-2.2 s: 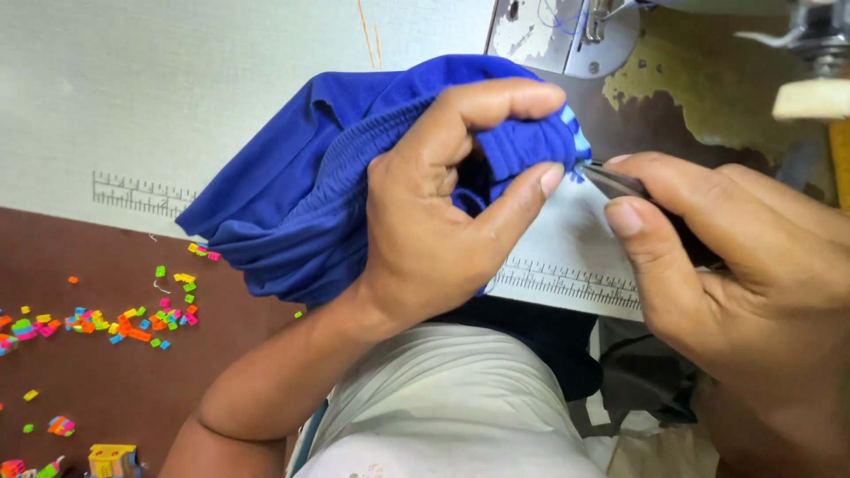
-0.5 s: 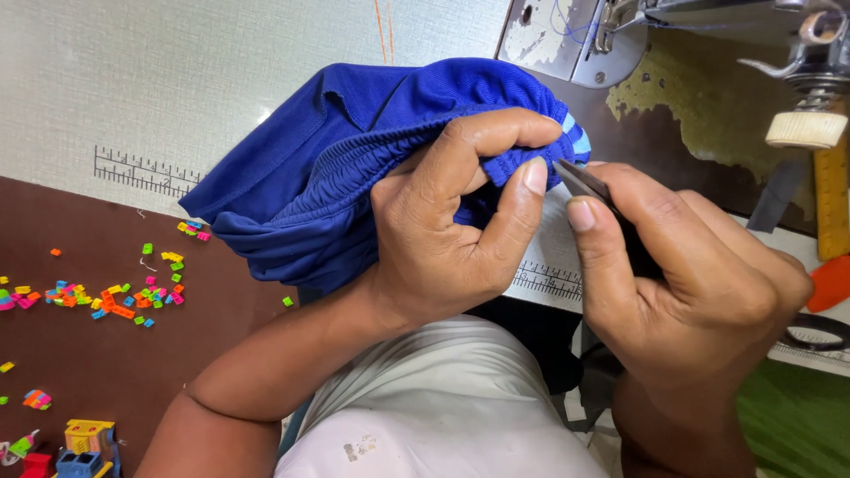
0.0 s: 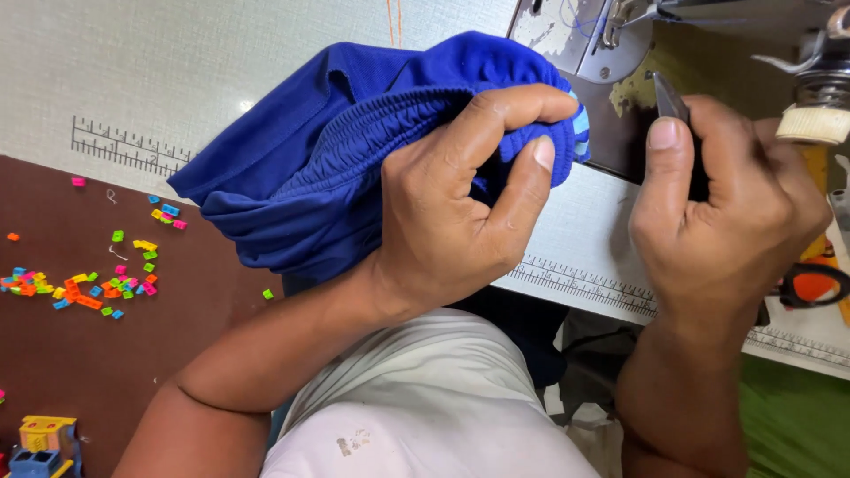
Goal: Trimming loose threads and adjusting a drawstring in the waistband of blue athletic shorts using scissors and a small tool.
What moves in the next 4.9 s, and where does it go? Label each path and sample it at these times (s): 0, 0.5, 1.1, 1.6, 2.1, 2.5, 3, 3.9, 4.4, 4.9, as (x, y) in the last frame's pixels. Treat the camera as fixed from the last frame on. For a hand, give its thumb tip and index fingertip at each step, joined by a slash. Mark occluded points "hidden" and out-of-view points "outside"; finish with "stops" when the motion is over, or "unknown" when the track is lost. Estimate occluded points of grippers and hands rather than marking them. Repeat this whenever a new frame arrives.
small black thread snips: (681, 130) (655, 112) stops
left hand: (535, 136)/(563, 107) (549, 159)/(542, 82) (535, 158)/(569, 97) (539, 155)/(555, 89) (556, 150)/(514, 39) (549, 140)/(573, 133) (541, 112)/(547, 61) (568, 194)/(559, 50) (569, 198)/(562, 60) (567, 200)/(567, 55)
right hand: (675, 119)/(680, 106) (645, 138)/(646, 130) (570, 140)/(578, 158) (577, 151)/(585, 153) (567, 162)/(616, 134) (586, 195)/(615, 168) (521, 220)/(546, 243) (596, 213)/(628, 197) (588, 166)/(595, 177) (578, 175)/(598, 176)

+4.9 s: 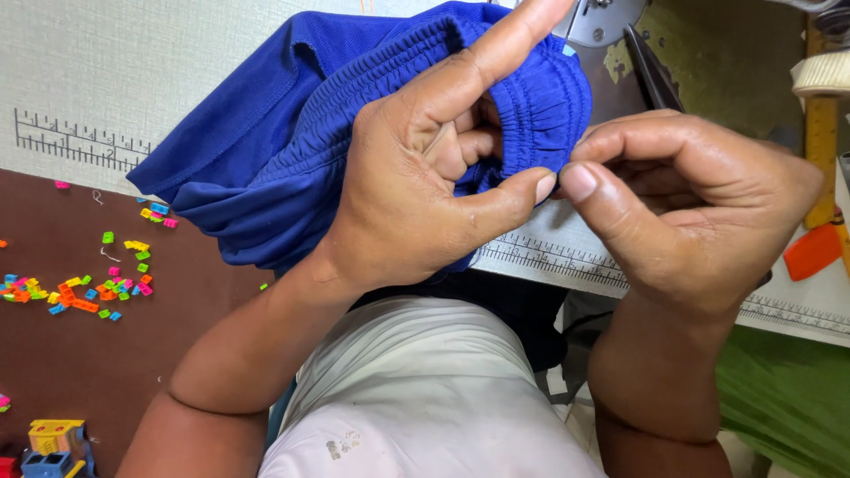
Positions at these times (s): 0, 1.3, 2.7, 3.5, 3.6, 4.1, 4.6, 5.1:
small black thread snips: (655, 80) (655, 80) (628, 199) (625, 199) (622, 198) (624, 197) (625, 196) (634, 192)
left hand: (555, 177)/(549, 12) (554, 175)/(540, 7) (546, 196)/(561, 2) (548, 190)/outside (545, 189)/outside stops
right hand: (567, 150)/(589, 150) (635, 124)/(634, 132) (601, 189)/(622, 168) (606, 180)/(622, 170) (597, 188)/(621, 173) (601, 182)/(622, 173) (603, 174)/(623, 171) (611, 172)/(628, 166)

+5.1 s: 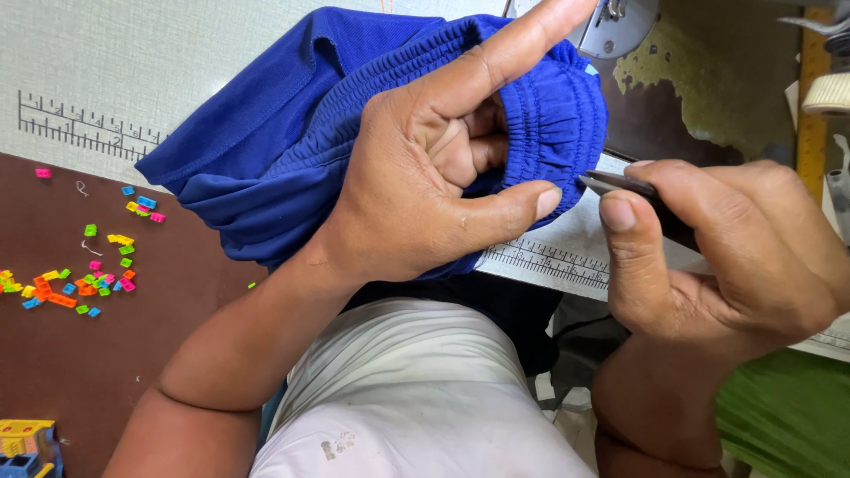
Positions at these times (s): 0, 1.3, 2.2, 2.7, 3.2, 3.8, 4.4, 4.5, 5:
small black thread snips: (645, 199) (683, 172) (656, 107) stops
left hand: (558, 193)/(577, 5) (560, 192)/(566, 9) (541, 183)/(586, 37) (543, 164)/(597, 49) (543, 171)/(587, 42) (547, 166)/(595, 49) (535, 169)/(589, 45) (542, 163)/(584, 45) (533, 175)/(591, 49)
right hand: (624, 180)/(637, 175) (668, 161)/(669, 150) (589, 174)/(589, 182) (570, 170)/(581, 186) (578, 164)/(592, 170) (584, 172)/(598, 172) (575, 170)/(586, 180) (574, 163)/(588, 184) (602, 170)/(616, 174)

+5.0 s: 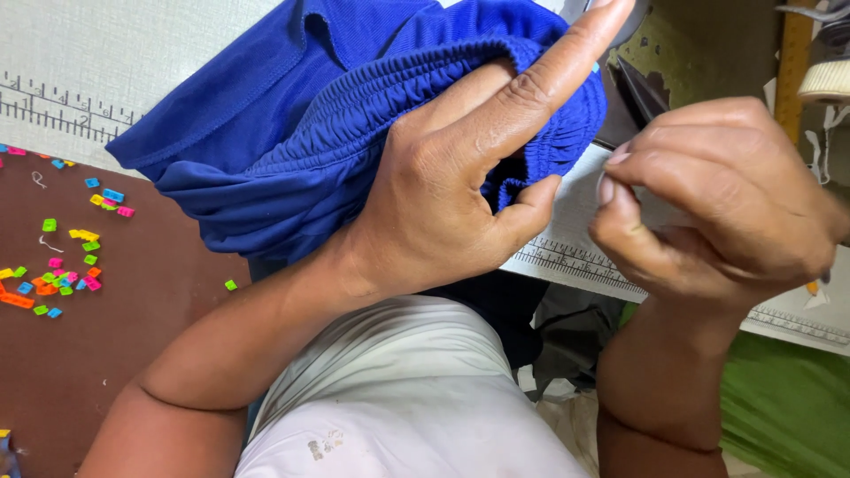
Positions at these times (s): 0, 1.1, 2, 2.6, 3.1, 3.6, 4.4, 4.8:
blue athletic shorts: (348, 122) (347, 123) (349, 128) (356, 129) (360, 132) (371, 130) (365, 124) (364, 123)
left hand: (530, 164)/(598, 33) (525, 164)/(596, 34) (541, 182)/(588, 29) (528, 196)/(605, 30) (526, 196)/(601, 33) (545, 185)/outside (552, 182)/(550, 4) (541, 173)/(566, 8)
right hand: (603, 158)/(616, 163) (616, 148)/(623, 155) (596, 161)/(602, 172) (819, 150)/(802, 159) unknown

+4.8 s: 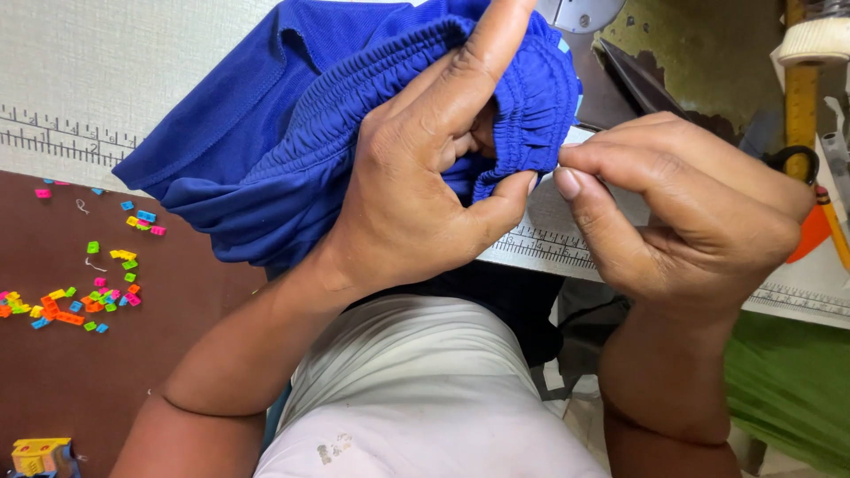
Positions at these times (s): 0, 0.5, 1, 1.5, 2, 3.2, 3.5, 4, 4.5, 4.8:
small black thread snips: (644, 84) (644, 84) (644, 84) (659, 169) (614, 163) (616, 163) (615, 162) (612, 165) (623, 156) (619, 162)
left hand: (517, 165)/outside (519, 182)/(511, 2) (529, 172)/outside (526, 168)/outside (521, 172)/outside (519, 168)/outside (519, 170)/outside stops
right hand: (563, 148)/(571, 156) (562, 152)/(570, 160) (627, 90)/(684, 23) (632, 163)/(632, 129) (592, 150)/(612, 139) (591, 150)/(611, 139) (591, 147)/(610, 137) (580, 148)/(604, 141) (595, 141)/(621, 135) (589, 148)/(616, 139)

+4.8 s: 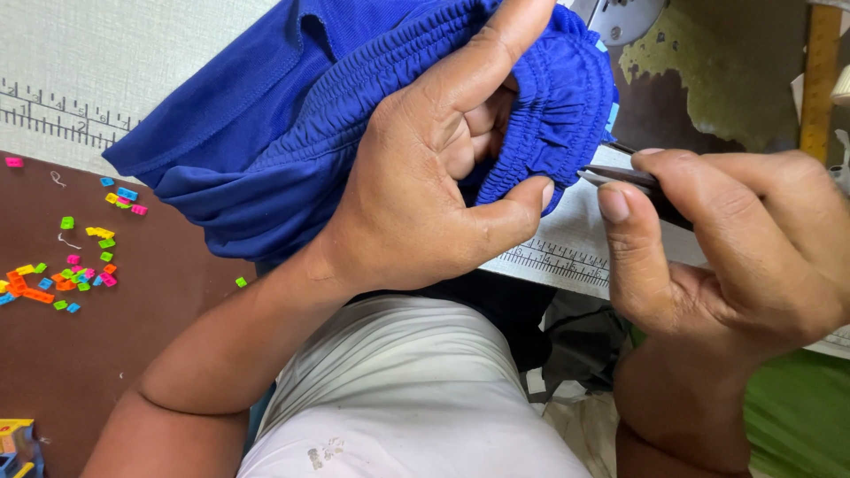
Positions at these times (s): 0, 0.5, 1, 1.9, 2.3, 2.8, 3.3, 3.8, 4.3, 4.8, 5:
left hand: (548, 188)/outside (548, 186)/outside (550, 187)/outside (565, 190)/outside (565, 185)/outside (564, 185)/outside (568, 185)/outside (566, 181)/outside (563, 181)/outside (572, 184)/outside (570, 185)/outside
right hand: (620, 169)/(646, 161) (617, 172)/(642, 160) (619, 172)/(645, 164) (622, 165)/(650, 160) (618, 173)/(649, 162) (617, 175)/(646, 161) (616, 184)/(646, 163) (608, 184)/(645, 166) (612, 179)/(646, 163) stops

